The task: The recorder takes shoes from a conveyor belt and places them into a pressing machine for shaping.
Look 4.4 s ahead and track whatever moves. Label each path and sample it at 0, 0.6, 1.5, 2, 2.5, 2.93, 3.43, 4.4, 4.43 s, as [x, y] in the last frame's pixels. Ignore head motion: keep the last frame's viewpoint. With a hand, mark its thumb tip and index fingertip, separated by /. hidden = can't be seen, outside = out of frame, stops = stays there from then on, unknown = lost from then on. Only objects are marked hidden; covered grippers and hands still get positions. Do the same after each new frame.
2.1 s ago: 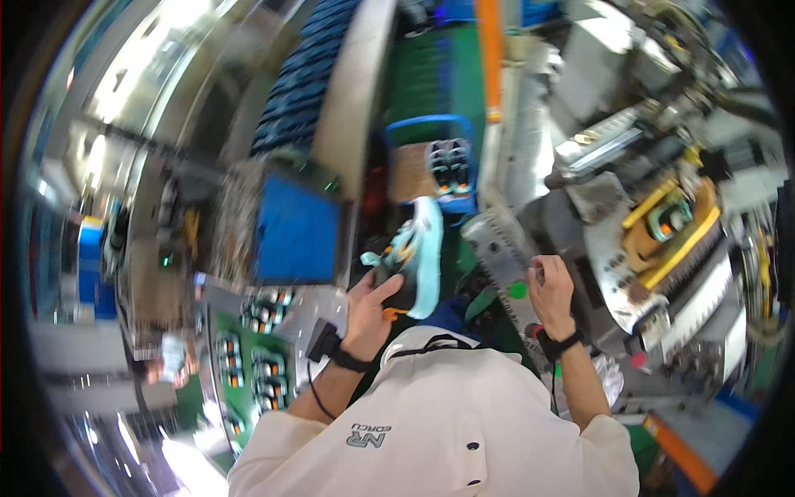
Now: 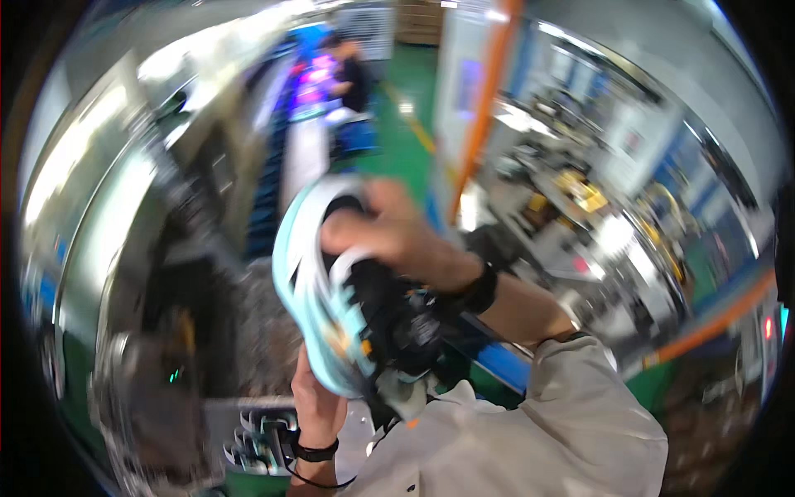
black and mint sneaker: [354, 292] [654, 311] [658, 266] [589, 252] [596, 245] [596, 245] [596, 245] hidden hidden
black and mint sneaker: hidden [666, 270] [606, 259] [544, 225] [517, 254] [514, 257] [528, 264] outside outside
left hand: [303, 385]/[321, 342] [628, 312]/[615, 297] [593, 265]/[589, 263] [486, 269]/[475, 259] [455, 293]/[452, 292] [454, 293]/[448, 289] [479, 315]/[468, 308] [312, 496]/outside outside
right hand: [324, 236]/[312, 218] [637, 330]/[643, 318] [657, 274]/[661, 273] [585, 247]/[596, 245] [645, 162]/[645, 158] [644, 157]/[643, 155] [525, 315]/[526, 310] [270, 234]/[263, 225] [213, 239]/[203, 228]

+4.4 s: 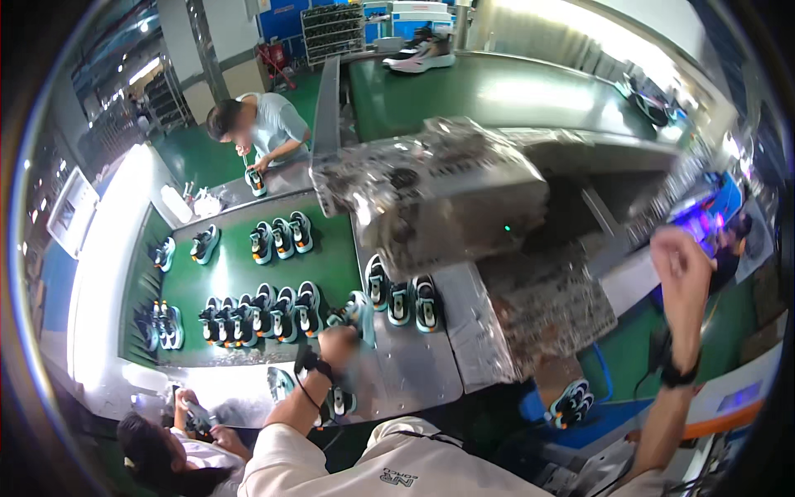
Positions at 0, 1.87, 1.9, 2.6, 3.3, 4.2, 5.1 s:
black and mint sneaker: [354, 321] hidden hidden hidden hidden hidden [344, 370]
black and mint sneaker: [651, 108] outside outside hidden outside stops
black and mint sneaker: hidden hidden hidden hidden hidden [616, 484] [535, 495]
left hand: [359, 334]/[354, 331] outside outside outside outside [597, 454]/[595, 448] [500, 481]/[496, 477]
right hand: [661, 259]/[665, 246] outside outside unknown

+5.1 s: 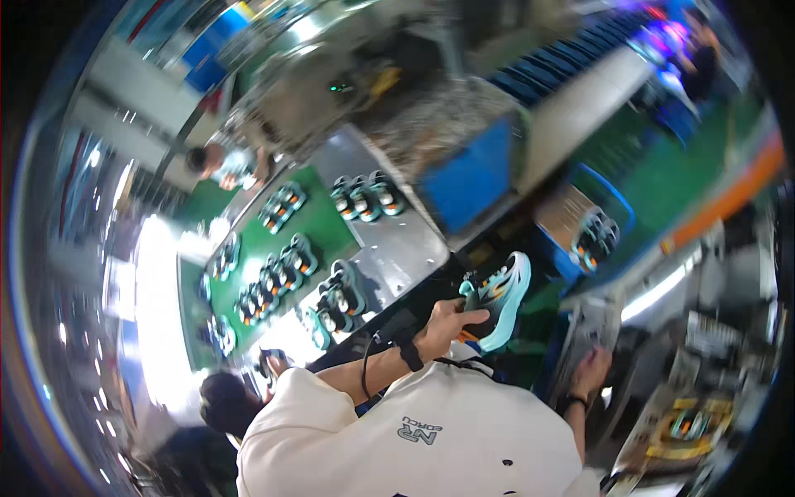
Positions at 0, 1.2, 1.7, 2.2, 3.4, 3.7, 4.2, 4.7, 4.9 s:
black and mint sneaker: [497, 302] [335, 217] hidden hidden hidden hidden hidden hidden hidden
black and mint sneaker: hidden outside [334, 14] [594, 228] outside [685, 430] stops
black and mint sneaker: hidden hidden hidden hidden [666, 443] [663, 379] [609, 262] [587, 258] [589, 258]
left hand: [482, 312]/[483, 312] [363, 242]/[345, 238] [336, 150]/[377, 148] [548, 214]/[589, 233] [669, 434]/[673, 428] [650, 371]/[660, 359] [594, 257]/[593, 248] [570, 256]/[567, 250] [576, 255]/[573, 249]
right hand: [592, 354]/[597, 348] outside [351, 19]/outside [573, 306]/[648, 265] outside [691, 435]/[688, 446] unknown

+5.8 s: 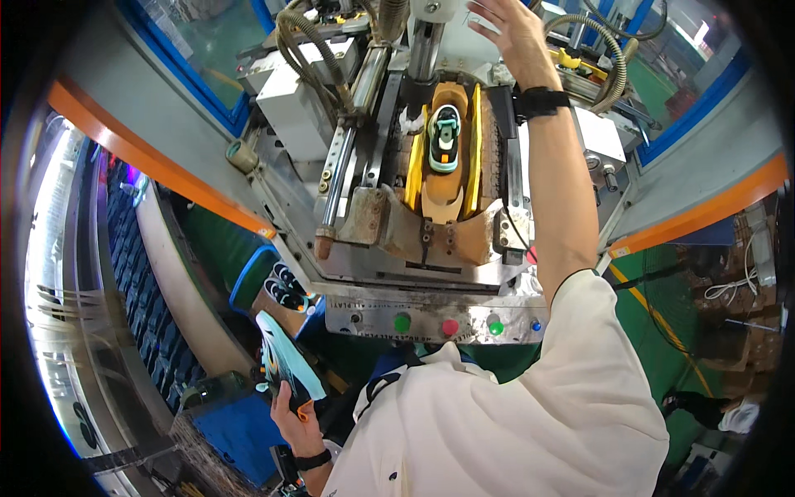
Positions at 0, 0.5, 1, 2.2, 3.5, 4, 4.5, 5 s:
black and mint sneaker: [288, 363] [291, 366] [297, 374] [335, 488] hidden hidden hidden hidden
black and mint sneaker: hidden hidden hidden hidden hidden [184, 449] [528, 257] [582, 175]
black and mint sneaker: hidden hidden hidden hidden hidden hidden [477, 154] [432, 141]
left hand: [282, 385]/[282, 378] [285, 384]/[286, 378] [291, 399]/[293, 394] [340, 492]/[340, 488] [311, 491]/[303, 485] [213, 465]/[180, 433] [445, 207]/[434, 193] [441, 156]/[423, 148]
right hand: outside outside [374, 315]/[374, 308] [230, 354]/[224, 353] unknown

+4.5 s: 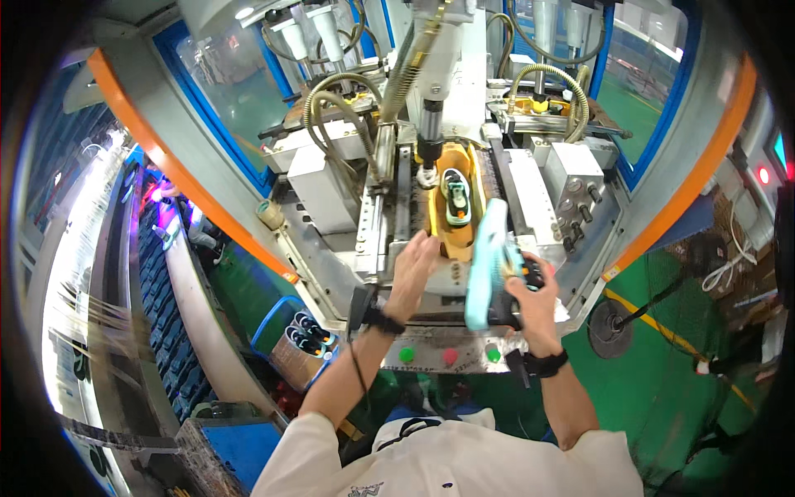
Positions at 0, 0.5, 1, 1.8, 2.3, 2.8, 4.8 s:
black and mint sneaker: [499, 267] [542, 196] [442, 194] [436, 193] [436, 193] [436, 193] hidden
black and mint sneaker: [456, 196] [428, 196] [306, 288] [277, 366] [276, 369] [309, 417] hidden
left hand: [432, 241]/[425, 235] [437, 210]/[421, 205] [298, 332]/[300, 317] [273, 394]/[272, 387] [277, 399]/[274, 391] [328, 430]/[324, 425] outside
right hand: [505, 283]/[517, 257] [565, 207]/[576, 191] [441, 181]/[451, 174] [410, 26]/[415, 21] [417, 96]/[422, 93] [391, 337]/[387, 334] unknown

